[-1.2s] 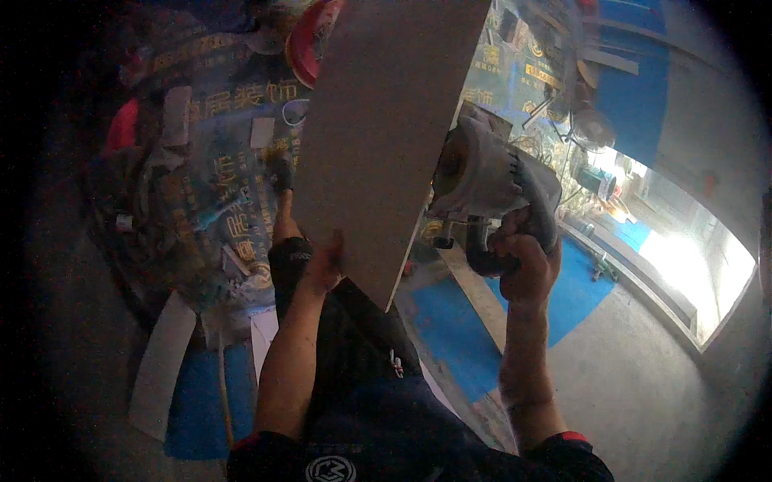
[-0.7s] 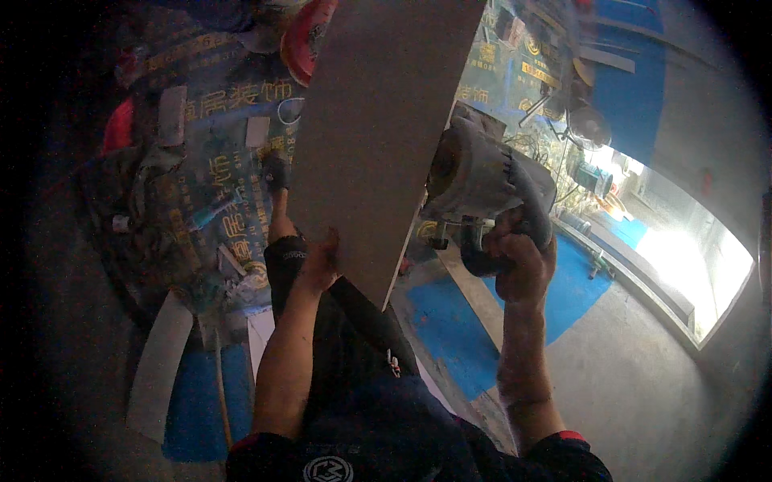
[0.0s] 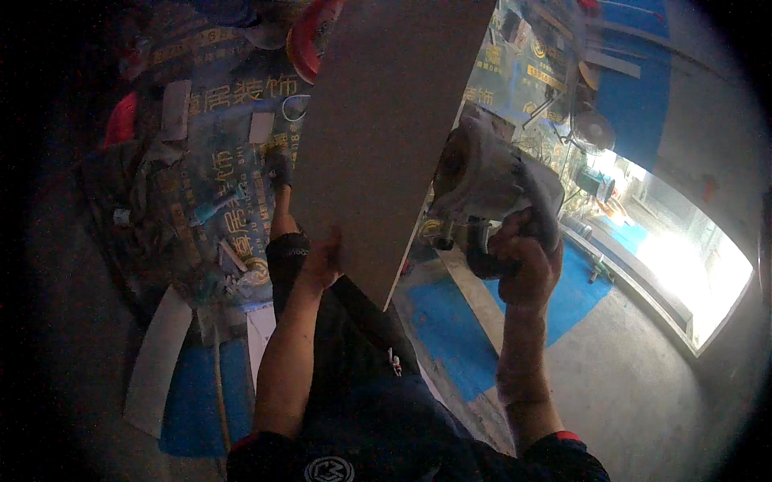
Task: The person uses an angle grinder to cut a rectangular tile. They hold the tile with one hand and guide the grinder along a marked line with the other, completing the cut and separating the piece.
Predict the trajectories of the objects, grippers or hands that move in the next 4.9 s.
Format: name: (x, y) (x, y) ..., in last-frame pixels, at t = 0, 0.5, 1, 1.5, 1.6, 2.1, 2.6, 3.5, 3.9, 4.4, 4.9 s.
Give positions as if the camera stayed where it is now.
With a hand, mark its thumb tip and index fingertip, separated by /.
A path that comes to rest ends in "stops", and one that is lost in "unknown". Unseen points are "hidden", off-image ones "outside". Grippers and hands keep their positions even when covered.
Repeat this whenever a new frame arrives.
grey handheld power grinder: (493, 186) (490, 191) (486, 195) (486, 196) (485, 196) (483, 199) (482, 202) (478, 209) (478, 212) (474, 217) (472, 221)
right hand: (517, 247)/(516, 198) (516, 253)/(514, 205) (513, 258)/(512, 215) (510, 258)/(510, 221) (510, 259)/(510, 219) (509, 267)/(506, 223) (508, 265)/(505, 223) (506, 270)/(502, 239) (503, 274)/(501, 224) (501, 280)/(503, 235) (497, 281)/(502, 222)

